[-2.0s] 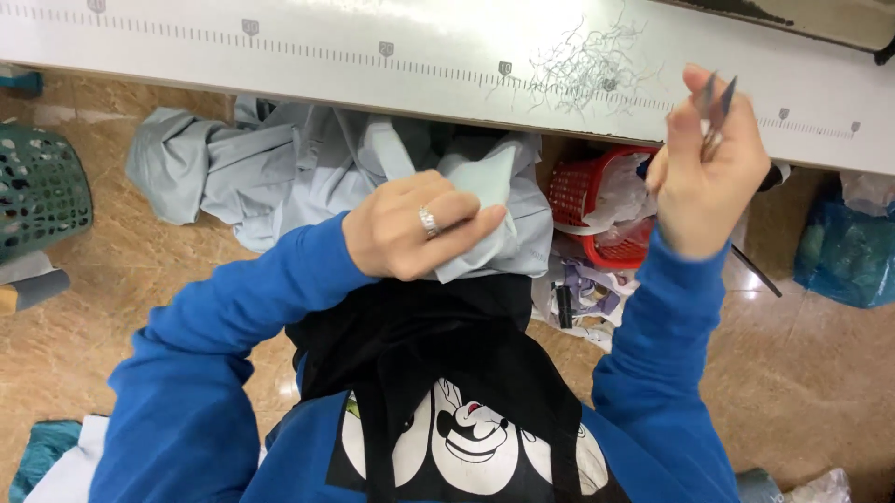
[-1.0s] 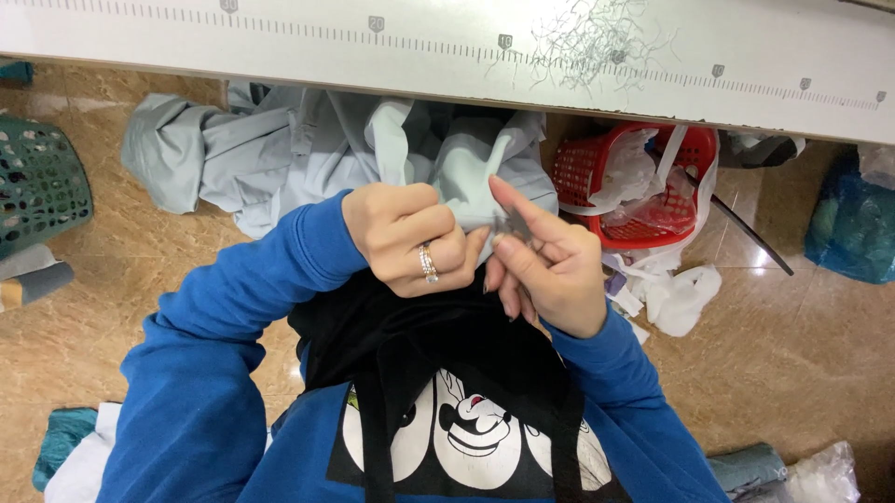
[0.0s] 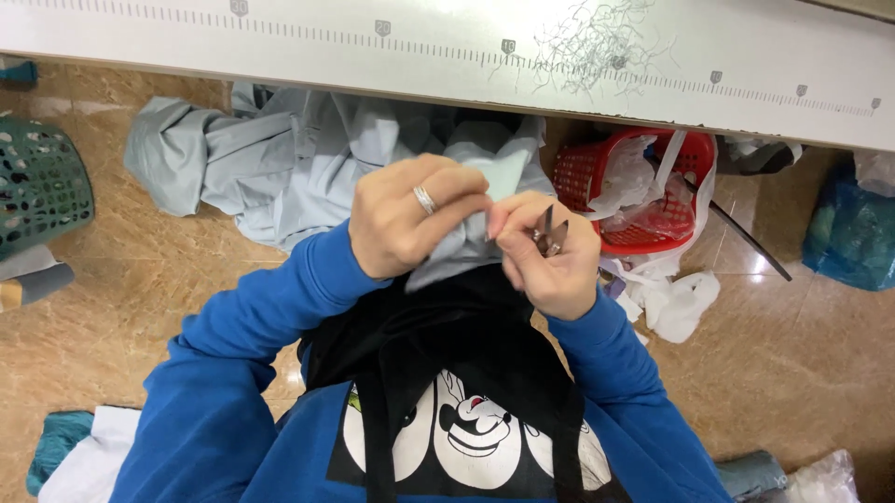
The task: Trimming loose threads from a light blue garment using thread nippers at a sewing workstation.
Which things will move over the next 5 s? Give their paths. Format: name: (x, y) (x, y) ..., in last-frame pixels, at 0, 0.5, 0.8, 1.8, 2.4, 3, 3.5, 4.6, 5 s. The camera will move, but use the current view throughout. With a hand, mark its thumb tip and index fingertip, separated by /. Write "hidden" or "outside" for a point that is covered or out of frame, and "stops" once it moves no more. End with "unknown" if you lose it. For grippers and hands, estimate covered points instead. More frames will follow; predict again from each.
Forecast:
metal thread nippers: (550, 233) (682, 99) (702, 118) (514, 249) (512, 247) (556, 247) (541, 269) (527, 246) (521, 243)
left hand: (485, 187)/(484, 196) (474, 175)/(462, 198) (432, 196)/(412, 207) (490, 192)/(495, 203) (490, 191)/(495, 204) (488, 182)/(486, 209) (495, 220)/(490, 229) (492, 226)/(486, 234) (489, 233)/(484, 242)
right hand: (503, 225)/(504, 236) (649, 80)/(650, 55) (662, 99)/(658, 86) (516, 253)/(501, 217) (519, 247)/(505, 213) (517, 205)/(516, 213) (502, 239)/(509, 248) (519, 249)/(512, 183) (515, 246)/(506, 187)

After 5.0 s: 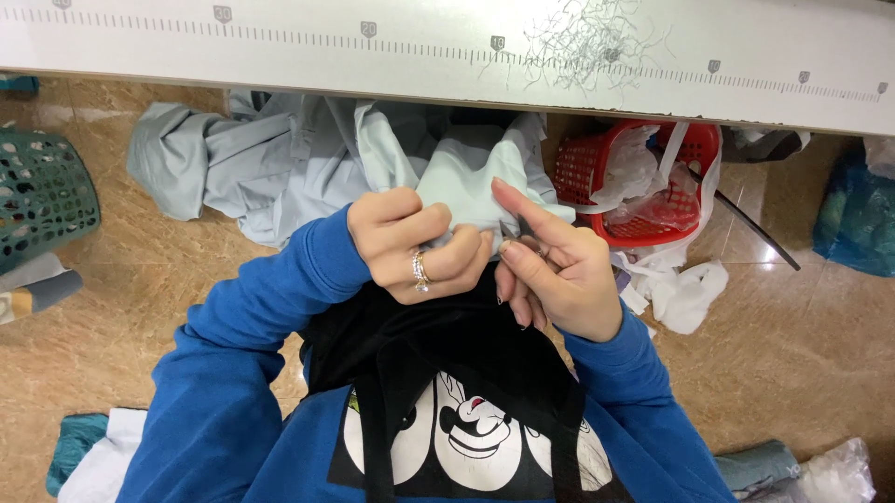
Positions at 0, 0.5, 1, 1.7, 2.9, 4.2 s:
light blue garment: (366, 168) (361, 168) (351, 164) (351, 151) (356, 171) (352, 171)
metal thread nippers: (517, 242) (556, 248) (552, 226) (694, 53) (516, 243) (542, 239)
left hand: (482, 234)/(478, 242) (469, 210)/(457, 240) (468, 199)/(474, 207) (398, 182)/(397, 190) (465, 180)/(480, 200) (462, 166)/(470, 198)
right hand: (511, 245)/(500, 186) (512, 205)/(510, 210) (512, 218)/(508, 235) (651, 37)/(642, 24) (501, 249)/(476, 214) (503, 205)/(503, 192)

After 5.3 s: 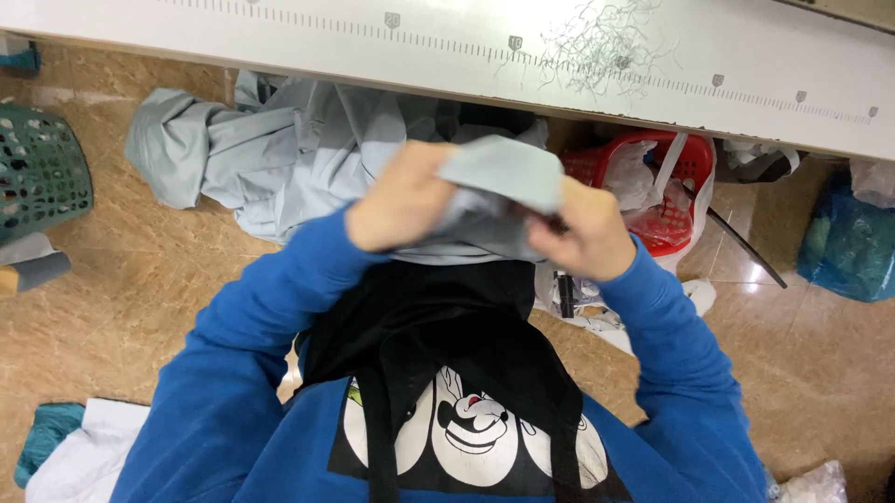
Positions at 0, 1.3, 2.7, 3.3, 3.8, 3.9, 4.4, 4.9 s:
light blue garment: (364, 165) (360, 151) (362, 148) (354, 144) (367, 160) (361, 156) (350, 170) (346, 171)
metal thread nippers: (554, 222) (715, 82) (557, 220) (533, 228) (698, 82) (700, 78) (585, 156) (477, 230)
left hand: (471, 177)/(478, 192) (464, 185)/(431, 222) (468, 185)/(447, 213) (462, 181)/(433, 198) (436, 218)/(442, 203) (409, 206)/(419, 177) (409, 169)/(435, 154) (426, 200)/(442, 190)
right hand: (520, 221)/(516, 216) (683, 70)/(697, 30) (513, 187)/(513, 189) (498, 216)/(501, 229) (682, 53)/(671, 58) (672, 44)/(663, 42) (615, 130)/(604, 99) (465, 235)/(450, 180)

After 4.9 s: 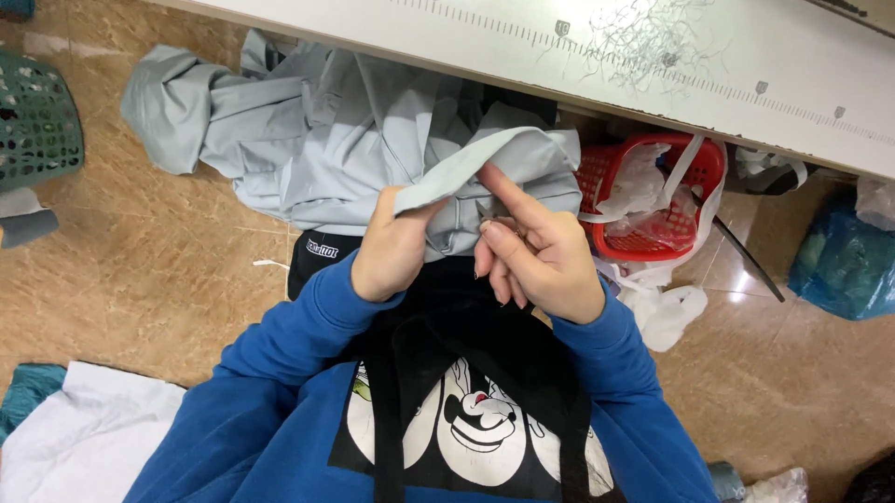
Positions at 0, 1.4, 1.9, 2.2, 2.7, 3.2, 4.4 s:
light blue garment: (366, 151) (367, 152) (367, 154) (365, 153) (366, 152) (365, 152) (377, 132)
metal thread nippers: (503, 224) (517, 229) (539, 229) (570, 207) (525, 230) (533, 227) (763, 86)
left hand: (447, 187)/(464, 178) (445, 186)/(470, 184) (444, 194)/(465, 196) (437, 183)/(457, 181) (443, 184)/(458, 176) (464, 178)/(477, 184) (441, 183)/(436, 187)
right hand: (491, 228)/(480, 169) (498, 231)/(498, 169) (509, 188)/(508, 189) (538, 169)/(535, 177) (504, 190)/(494, 185) (490, 217)/(495, 224) (725, 53)/(721, 61)

